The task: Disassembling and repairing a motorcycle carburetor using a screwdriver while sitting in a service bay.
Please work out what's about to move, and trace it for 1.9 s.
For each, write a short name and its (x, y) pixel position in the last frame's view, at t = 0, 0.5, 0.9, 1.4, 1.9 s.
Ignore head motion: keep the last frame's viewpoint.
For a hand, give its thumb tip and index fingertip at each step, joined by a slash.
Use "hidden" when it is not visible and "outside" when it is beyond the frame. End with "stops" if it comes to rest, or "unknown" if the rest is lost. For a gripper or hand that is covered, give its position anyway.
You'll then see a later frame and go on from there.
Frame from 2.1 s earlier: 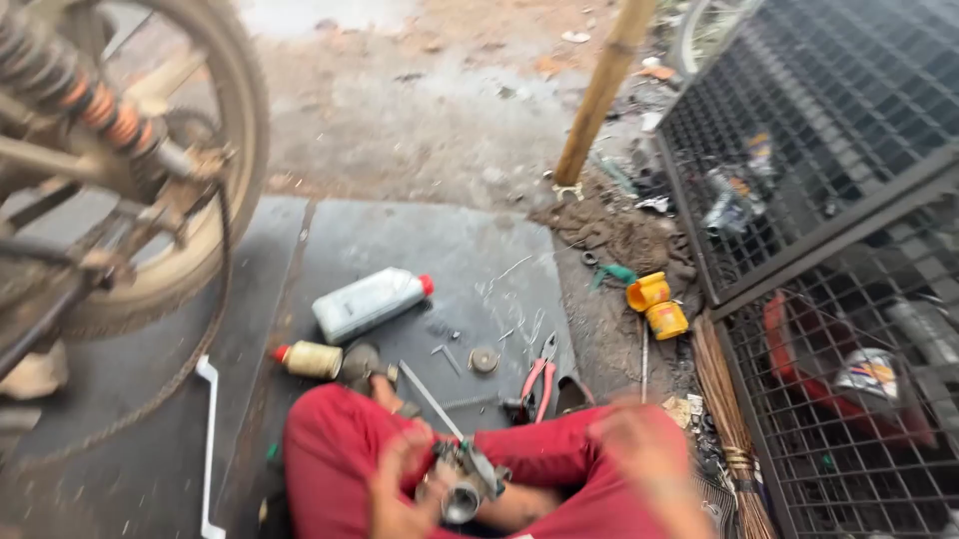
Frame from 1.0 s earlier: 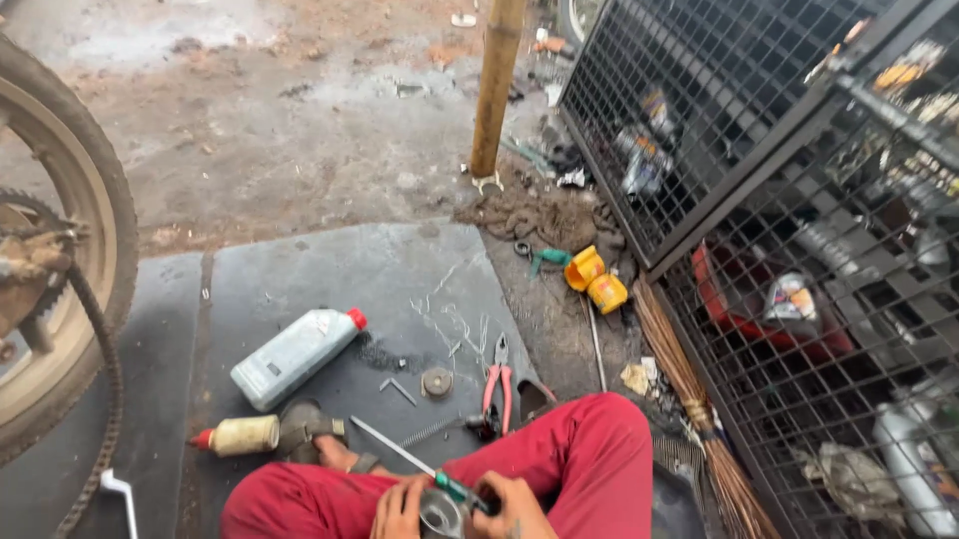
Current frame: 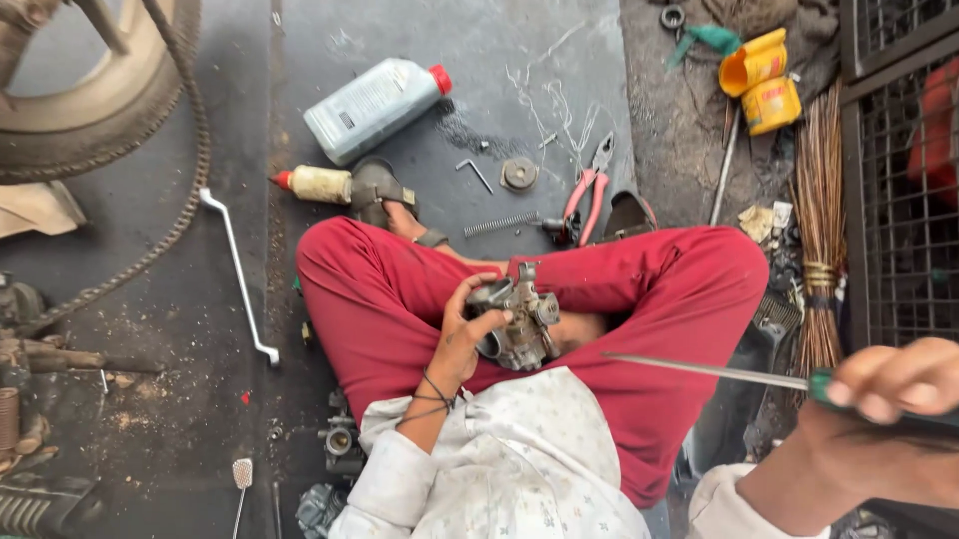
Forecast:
metal carburetor: (514, 320) (533, 341) (530, 321) stops
long green-handled screwdriver: (794, 383) (750, 335) (724, 317) (700, 300) (695, 308)
left hand: (504, 317)/(495, 278) (525, 356)/(532, 324) (506, 329)/(515, 289) (511, 322)/(517, 298) (511, 317)/(515, 292)
right hand: outside/(914, 411) outside/(914, 375) (957, 340)/(881, 342) (934, 343)/(847, 335) (937, 365)/(853, 345)

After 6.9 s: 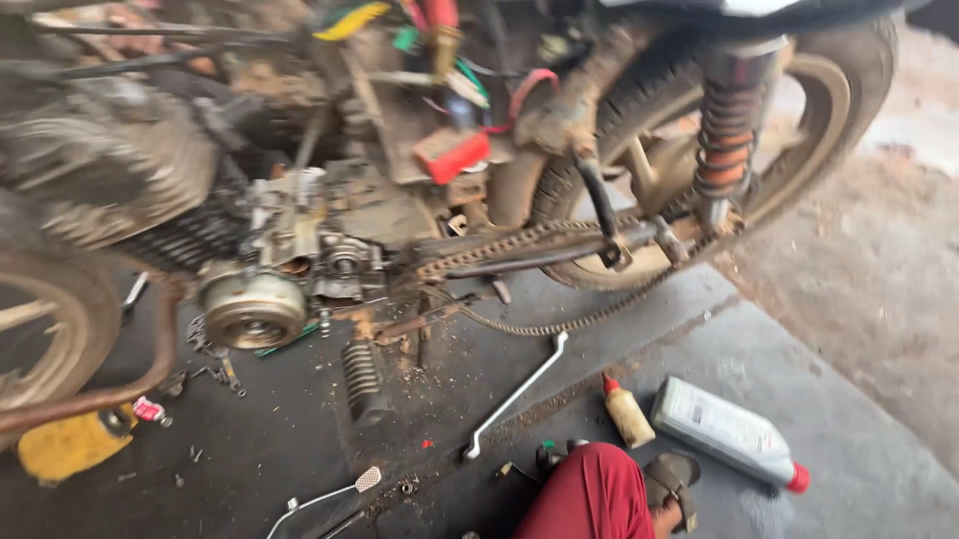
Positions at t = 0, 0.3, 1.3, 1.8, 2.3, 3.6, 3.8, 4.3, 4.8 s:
left hand: (534, 497)/(534, 485) outside unknown

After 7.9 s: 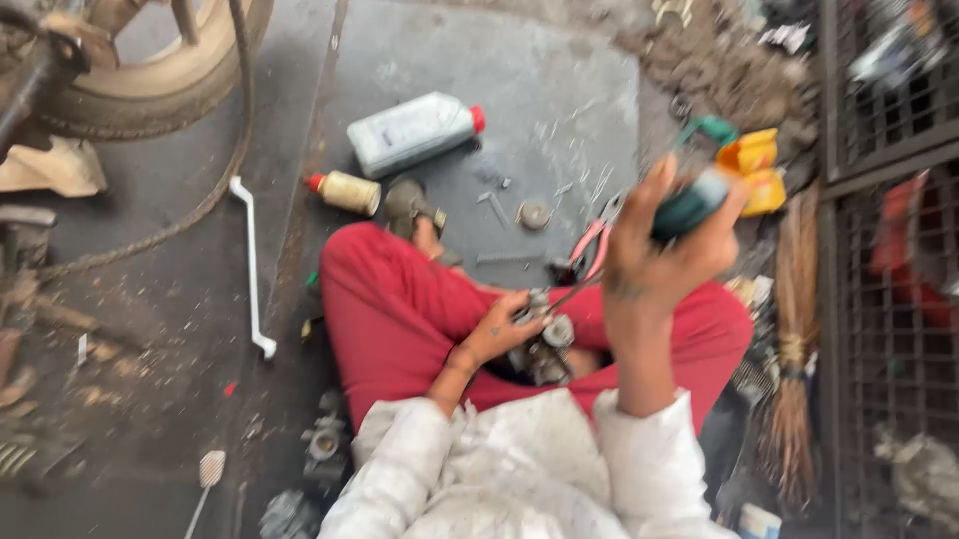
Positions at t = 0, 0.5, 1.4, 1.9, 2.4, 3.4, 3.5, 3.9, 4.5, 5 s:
metal carburetor: (544, 340) (542, 352) (556, 332) (553, 313) (556, 324) (557, 358) stops
long green-handled screwdriver: (637, 247) (629, 272) (628, 209) (615, 260) (629, 230) (578, 242) (590, 249) (599, 228) stops
left hand: (546, 325)/(546, 313) (545, 333)/(548, 317) (559, 319)/(560, 309) (552, 307)/(556, 292) (556, 315)/(560, 302) (578, 296)/(565, 285) (577, 296)/(566, 283) (571, 303)/(577, 285) (572, 301)/(577, 286) (588, 299)/(581, 275)
right hand: (657, 166)/(683, 183) (659, 200)/(693, 183) (686, 165)/(644, 206) (734, 182)/(679, 226) (813, 140)/(717, 205) (587, 267)/(571, 256) (577, 272)/(570, 260) (593, 259)/(573, 251) (588, 264)/(566, 254) (586, 274)/(583, 270)

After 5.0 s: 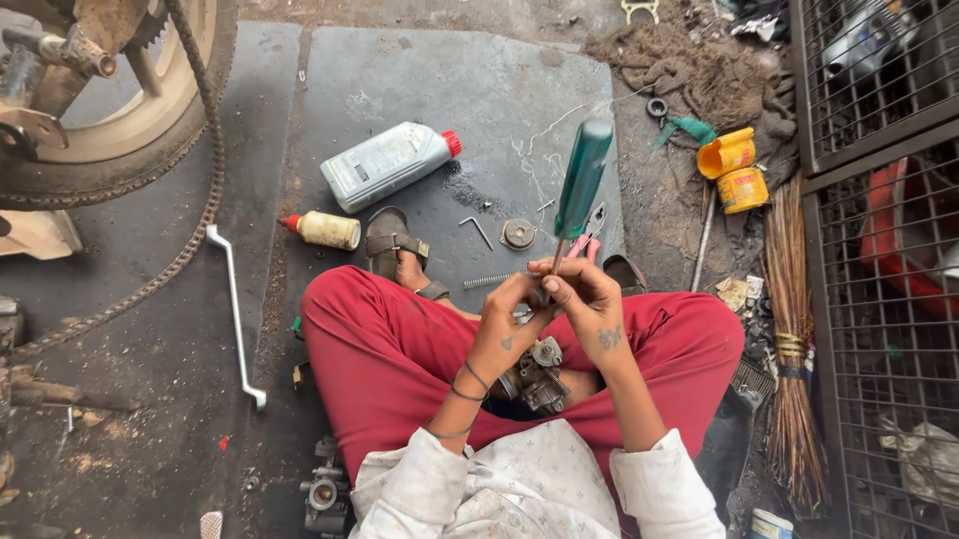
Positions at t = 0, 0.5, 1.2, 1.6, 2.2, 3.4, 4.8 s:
left hand: (557, 307)/(549, 284) (559, 302)/(540, 295) (553, 302)/(550, 288) (554, 306)/(552, 281) (554, 303)/(554, 284) (534, 334)/(537, 315) (550, 310)/(548, 297)
right hand: (551, 283)/(549, 279) (553, 287)/(545, 273) (550, 289)/(540, 280) (555, 287)/(552, 279) (548, 281)/(542, 267) (557, 279)/(543, 270) (536, 272)/(570, 286)

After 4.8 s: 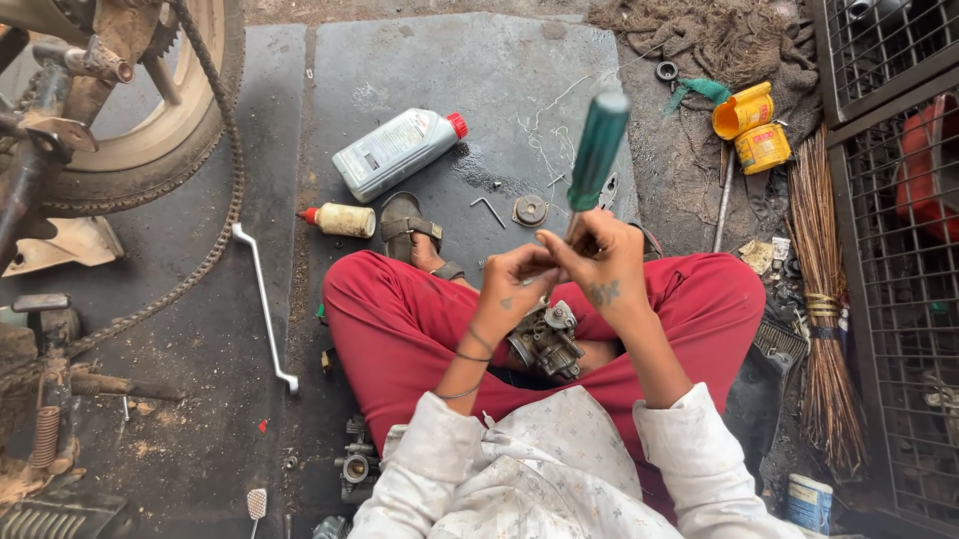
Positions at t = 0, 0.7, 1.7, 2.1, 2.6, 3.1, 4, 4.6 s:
metal carburetor: (545, 340) (548, 339) (546, 339) (547, 341) (549, 336) (550, 342) (554, 331) (560, 324)
long green-handled screwdriver: (578, 213) (573, 198) (574, 203) (572, 209) (584, 220) (603, 213) (582, 164) (567, 158)
left hand: (563, 277)/(561, 264) (562, 266)/(563, 255) (554, 263)/(565, 251) (563, 263)/(563, 258) (563, 272)/(569, 257) (574, 274)/(586, 271) (555, 343)/(553, 304) (559, 338)/(557, 299)
right hand: (544, 238)/(579, 249) (543, 236)/(567, 243) (567, 233)/(559, 225) (553, 235)/(571, 230) (564, 234)/(566, 224) (592, 196)/(641, 79) (630, 110)/(620, 153) (597, 99)/(586, 161)

